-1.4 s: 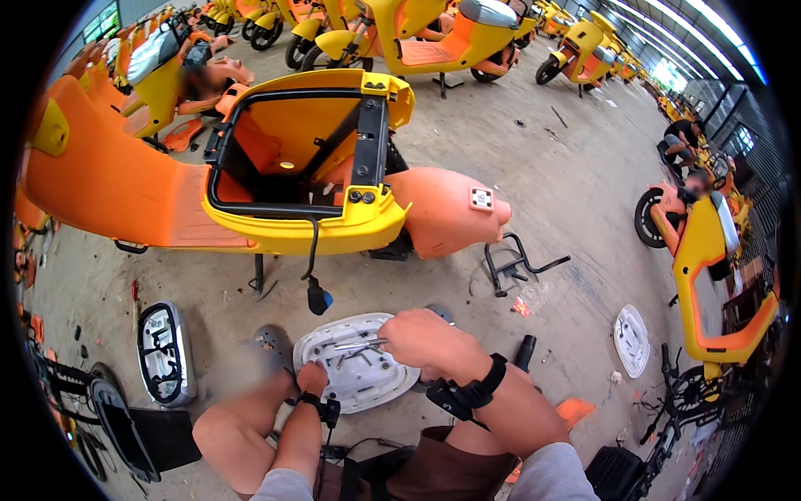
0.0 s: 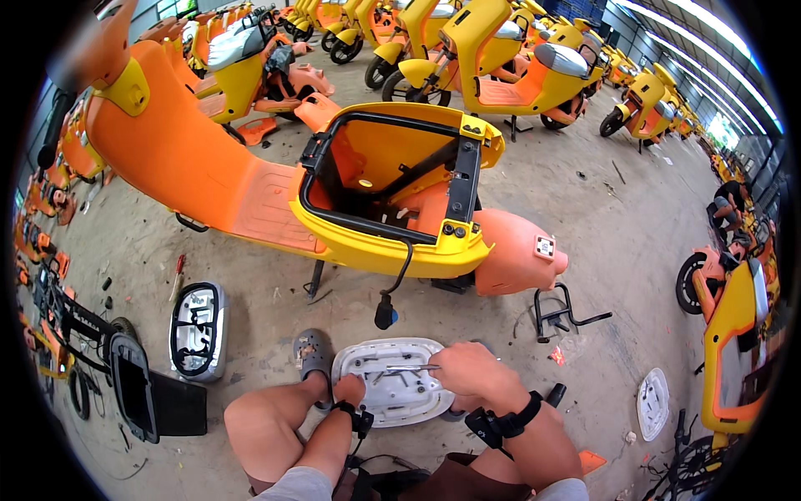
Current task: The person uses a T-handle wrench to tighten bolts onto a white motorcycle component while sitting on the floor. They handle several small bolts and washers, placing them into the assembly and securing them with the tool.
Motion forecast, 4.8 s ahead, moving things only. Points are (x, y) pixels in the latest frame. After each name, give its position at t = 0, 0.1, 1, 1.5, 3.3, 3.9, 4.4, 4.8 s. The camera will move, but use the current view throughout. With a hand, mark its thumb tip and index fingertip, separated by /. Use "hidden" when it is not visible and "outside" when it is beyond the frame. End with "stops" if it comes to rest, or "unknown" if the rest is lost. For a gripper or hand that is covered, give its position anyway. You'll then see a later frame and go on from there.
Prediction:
silver T-handle wrench: (416, 368) (417, 368) (417, 366) (414, 364) (406, 356) (408, 358) (403, 374) (383, 400)
small metal bolt with washer: hidden hidden hidden hidden (349, 352) (360, 345) (374, 352) (386, 357)
left hand: (360, 377)/(352, 381) (362, 376)/(353, 374) (360, 373)/(354, 381) (355, 373)/(349, 377) (362, 334)/(371, 339) (358, 351)/(377, 331) (372, 357)/(382, 346) (379, 349)/(381, 344)
right hand: (435, 375)/(441, 373) (435, 375)/(442, 373) (438, 372)/(446, 371) (441, 370)/(443, 371) (419, 364)/(425, 360) (424, 366)/(430, 361) (412, 370)/(431, 372) (389, 375)/(402, 364)

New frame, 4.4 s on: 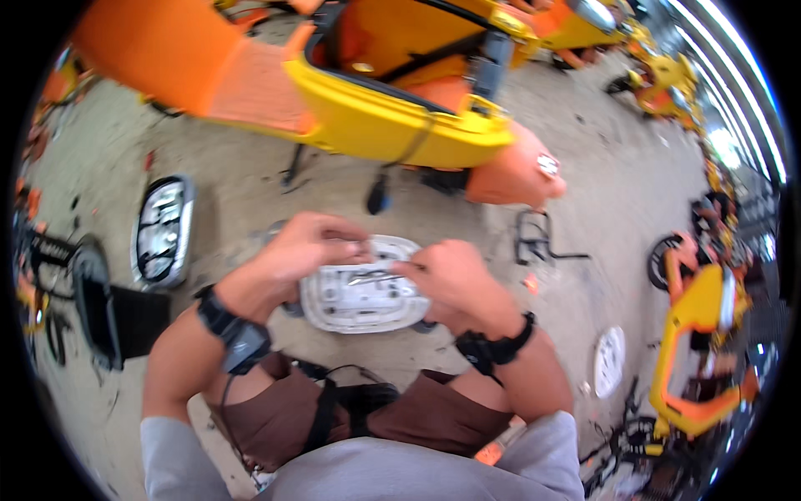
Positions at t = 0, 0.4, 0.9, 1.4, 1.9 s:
silver T-handle wrench: (386, 272) (365, 301) (363, 281) (369, 266) (374, 282)
small metal bolt with washer: (357, 242) (371, 249) (384, 251) stops
left hand: (355, 248)/(366, 236) (364, 238)/(365, 234) (379, 245)/(379, 244) (382, 233)/(380, 241) (385, 235)/(385, 243)
right hand: (397, 267)/(416, 273) (374, 271)/(388, 259) (379, 261)/(395, 247) (388, 258)/(394, 247) (393, 260)/(393, 242)

